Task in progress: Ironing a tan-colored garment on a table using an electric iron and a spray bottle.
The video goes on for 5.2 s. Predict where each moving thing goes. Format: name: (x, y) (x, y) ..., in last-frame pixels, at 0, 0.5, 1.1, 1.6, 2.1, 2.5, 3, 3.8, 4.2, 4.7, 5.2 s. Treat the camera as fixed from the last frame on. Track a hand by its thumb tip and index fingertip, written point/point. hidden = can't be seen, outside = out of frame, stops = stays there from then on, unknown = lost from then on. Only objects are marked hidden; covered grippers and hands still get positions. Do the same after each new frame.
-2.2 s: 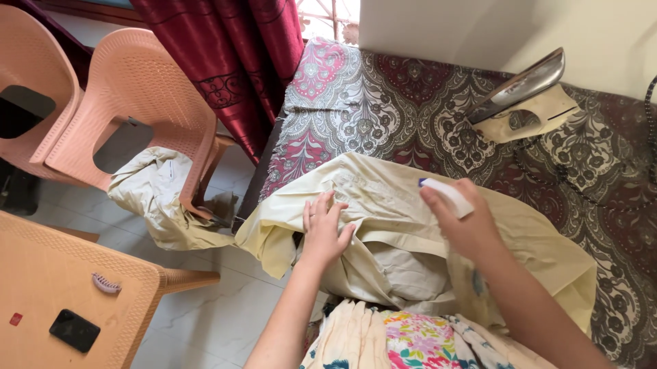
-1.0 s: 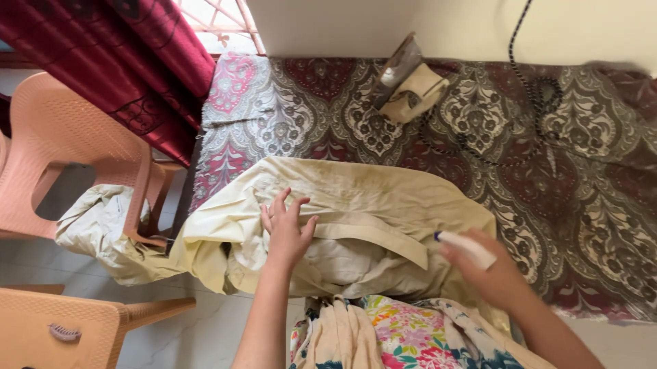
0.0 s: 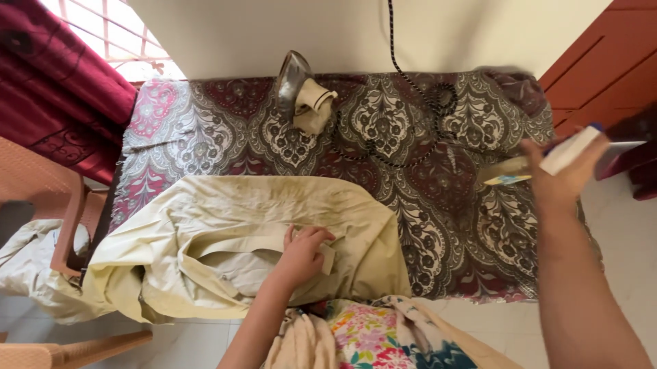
clear spray bottle with white nozzle: (534, 166) (544, 164) (533, 184) (510, 183) stops
cream and steel electric iron: (305, 96) (305, 96) (305, 96) (305, 96) (305, 96) (305, 96) (305, 96) (305, 96) (305, 96) (321, 153) (337, 215)
tan collared shirt: (257, 238) (258, 237) (266, 235) (267, 233) (285, 235) (290, 233) (283, 239) (268, 235) (269, 243) stops
left hand: (316, 254)/(330, 238) (320, 271)/(333, 245) (319, 260)/(333, 247) (323, 270)/(328, 238) (273, 227)/(254, 188) (281, 212)/(268, 181) (301, 212)/(298, 184) (331, 232)/(321, 179) (307, 222)/(290, 180) (271, 220)/(262, 196) (294, 230)/(270, 192)
right hand: (528, 145)/(587, 132) (538, 145)/(574, 129) (519, 204)/(554, 177) (382, 203)/(405, 181) (315, 232)/(335, 186) (331, 217)/(339, 191) (362, 216)/(369, 199) (331, 222)/(333, 182) (335, 126)/(348, 113) (311, 140)/(326, 145) (327, 202)/(347, 206)

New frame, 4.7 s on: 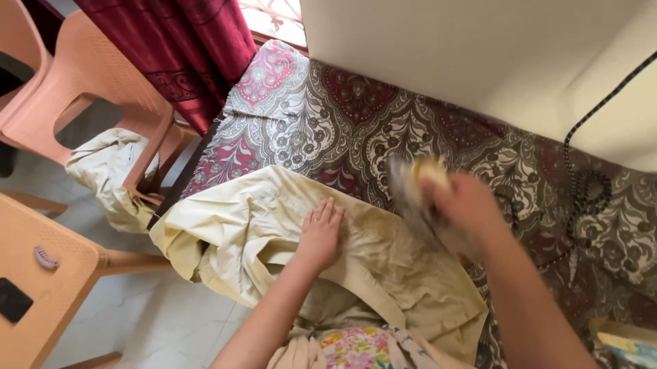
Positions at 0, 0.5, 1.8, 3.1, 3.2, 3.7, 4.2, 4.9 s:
cream and steel electric iron: (429, 203) (412, 273) (450, 233) (439, 298) (439, 305) (437, 320) (454, 312) (382, 231)
left hand: (335, 232)/(338, 204) (354, 255)/(347, 203) (355, 248)/(347, 199) (392, 209)/(394, 209) (384, 208)/(388, 207) (374, 206)/(376, 207) (375, 202)/(377, 195) (324, 281)/(333, 263)
right hand: (425, 185)/(435, 193) (407, 254)/(423, 263) (441, 207)/(464, 222) (452, 279)/(467, 306) (449, 287)/(464, 313) (448, 299)/(463, 317) (453, 284)/(471, 305) (363, 223)/(385, 224)

